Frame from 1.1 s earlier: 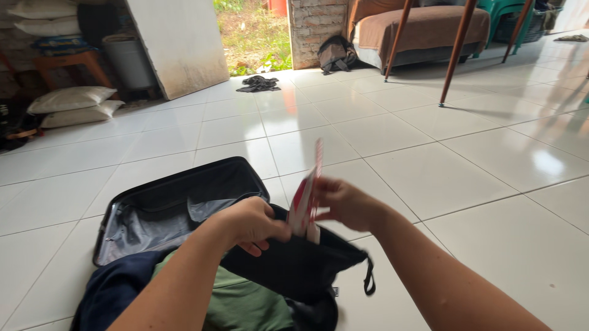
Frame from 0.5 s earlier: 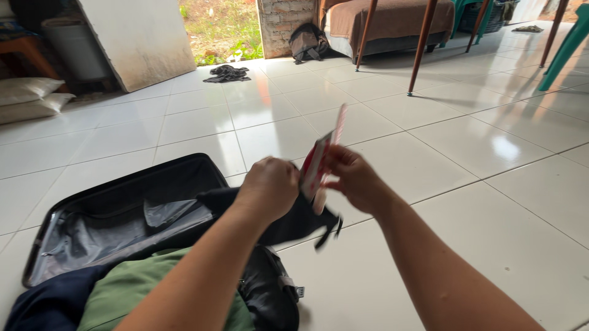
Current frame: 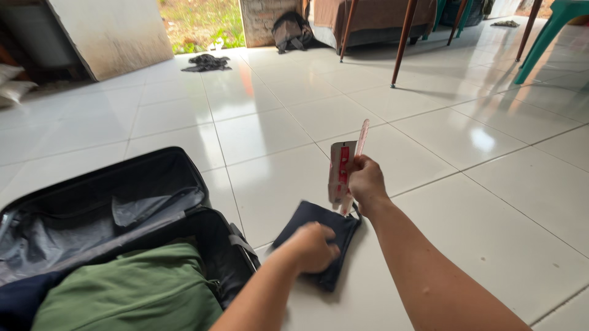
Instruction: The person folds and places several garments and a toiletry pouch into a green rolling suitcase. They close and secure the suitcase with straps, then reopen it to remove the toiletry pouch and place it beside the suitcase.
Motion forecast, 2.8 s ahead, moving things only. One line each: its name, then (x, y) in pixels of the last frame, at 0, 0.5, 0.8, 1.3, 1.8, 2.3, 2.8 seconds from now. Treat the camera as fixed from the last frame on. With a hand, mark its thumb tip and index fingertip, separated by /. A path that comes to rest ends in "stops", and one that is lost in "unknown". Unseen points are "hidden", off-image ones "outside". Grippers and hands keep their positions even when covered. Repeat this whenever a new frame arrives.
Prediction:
dark navy toiletry pouch: (318, 241) (301, 250) stops
toothpaste tube and pink toothbrush: (345, 175) (327, 247) (308, 247) (300, 252) stops
folded green garment: (129, 294) (129, 294) (129, 294) (129, 294) (129, 294) (129, 294) (122, 322)
left hand: (335, 250)/(328, 236) (281, 225)/(281, 218) (227, 232)/(229, 225) (97, 234)/(108, 227) outside/(8, 282) (1, 322)/(16, 315) outside/(8, 321)
right hand: (352, 172)/(343, 165) (332, 232)/(329, 237) (325, 230)/(326, 229) (230, 223)/(225, 217) (91, 270)/(97, 253) outside/(18, 327) outside/(66, 293)

